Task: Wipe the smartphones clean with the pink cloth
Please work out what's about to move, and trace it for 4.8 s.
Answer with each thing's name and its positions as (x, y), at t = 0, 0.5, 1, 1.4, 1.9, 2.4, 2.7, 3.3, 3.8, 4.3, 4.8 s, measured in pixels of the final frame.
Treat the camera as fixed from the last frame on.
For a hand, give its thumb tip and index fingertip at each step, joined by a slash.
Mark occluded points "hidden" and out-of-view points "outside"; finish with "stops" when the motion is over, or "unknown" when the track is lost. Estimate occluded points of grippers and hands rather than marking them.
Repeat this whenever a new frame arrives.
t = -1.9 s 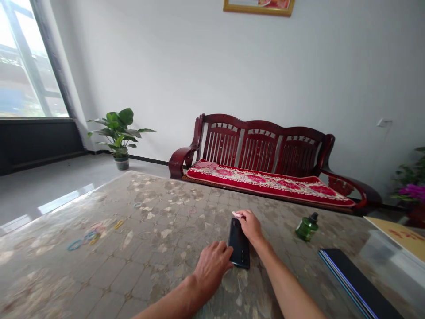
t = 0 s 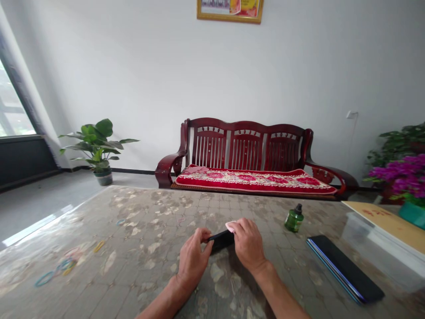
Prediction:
black smartphone: (222, 239) (223, 240) (223, 240) (223, 240) (223, 240) (223, 240) (224, 239) (228, 238) (232, 237) (244, 231) (238, 225)
small pink cloth: (230, 227) (233, 227) (233, 228) (231, 229) (228, 230) (228, 230) (240, 225) (246, 221) (249, 223) (249, 224) (251, 216)
left hand: (209, 241)/(209, 237) (209, 242)/(209, 239) (209, 242)/(209, 241) (209, 241)/(209, 241) (209, 242)/(209, 242) (210, 242)/(210, 242) (210, 241)/(211, 240) (210, 240)/(214, 236) (216, 239)/(221, 237) (241, 227)/(239, 231) (233, 222)/(233, 222)
right hand: (236, 229)/(228, 228) (235, 231)/(229, 229) (235, 233)/(229, 230) (233, 234)/(227, 230) (232, 233)/(227, 230) (232, 234)/(226, 231) (243, 229)/(237, 226) (252, 225)/(245, 220) (253, 225)/(248, 223) (253, 226)/(247, 224) (256, 220)/(249, 214)

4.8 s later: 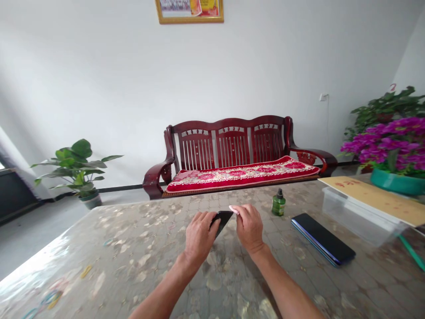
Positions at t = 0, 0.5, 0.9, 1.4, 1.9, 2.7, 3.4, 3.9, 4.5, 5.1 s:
black smartphone: (222, 221) (218, 226) (216, 228) (213, 228) (212, 227) (211, 227) (208, 227) (207, 228) (215, 227) (227, 249)
small pink cloth: (234, 209) (225, 211) (221, 213) (216, 215) (215, 213) (220, 216) (229, 220) stops
left hand: (217, 219)/(218, 219) (212, 224)/(214, 223) (211, 225)/(212, 223) (209, 225)/(210, 223) (206, 224)/(207, 222) (208, 221)/(209, 224) (197, 220)/(197, 226) (196, 221)/(193, 231) (206, 234)/(209, 229) (223, 270)/(231, 262)
right hand: (239, 212)/(232, 208) (232, 217)/(222, 211) (228, 219)/(219, 212) (224, 221)/(215, 214) (223, 218)/(215, 212) (223, 216)/(217, 212) (233, 221)/(226, 222) (234, 222)/(227, 223) (237, 221)/(229, 221) (234, 222)/(230, 221)

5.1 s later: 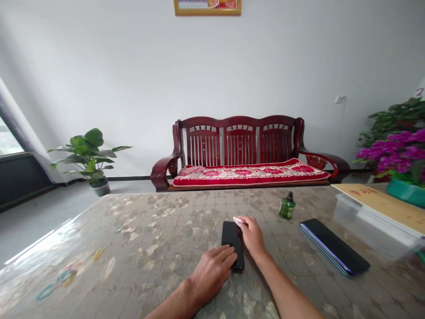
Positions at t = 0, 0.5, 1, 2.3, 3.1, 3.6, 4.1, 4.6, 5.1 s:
small pink cloth: (238, 220) (236, 222) (236, 223) (228, 223) (229, 234) (234, 237) (238, 232) stops
left hand: (229, 267)/(238, 260) (229, 274)/(239, 264) (213, 273)/(230, 263) (219, 272)/(230, 266) (218, 271)/(230, 266) (217, 272)/(230, 265) stops
right hand: (241, 221)/(237, 220) (240, 224)/(234, 222) (241, 226)/(234, 225) (232, 223)/(227, 226) (235, 232)/(229, 236) (239, 235)/(232, 239) (244, 231)/(236, 234) (244, 231)/(236, 233) (247, 233)/(236, 235)

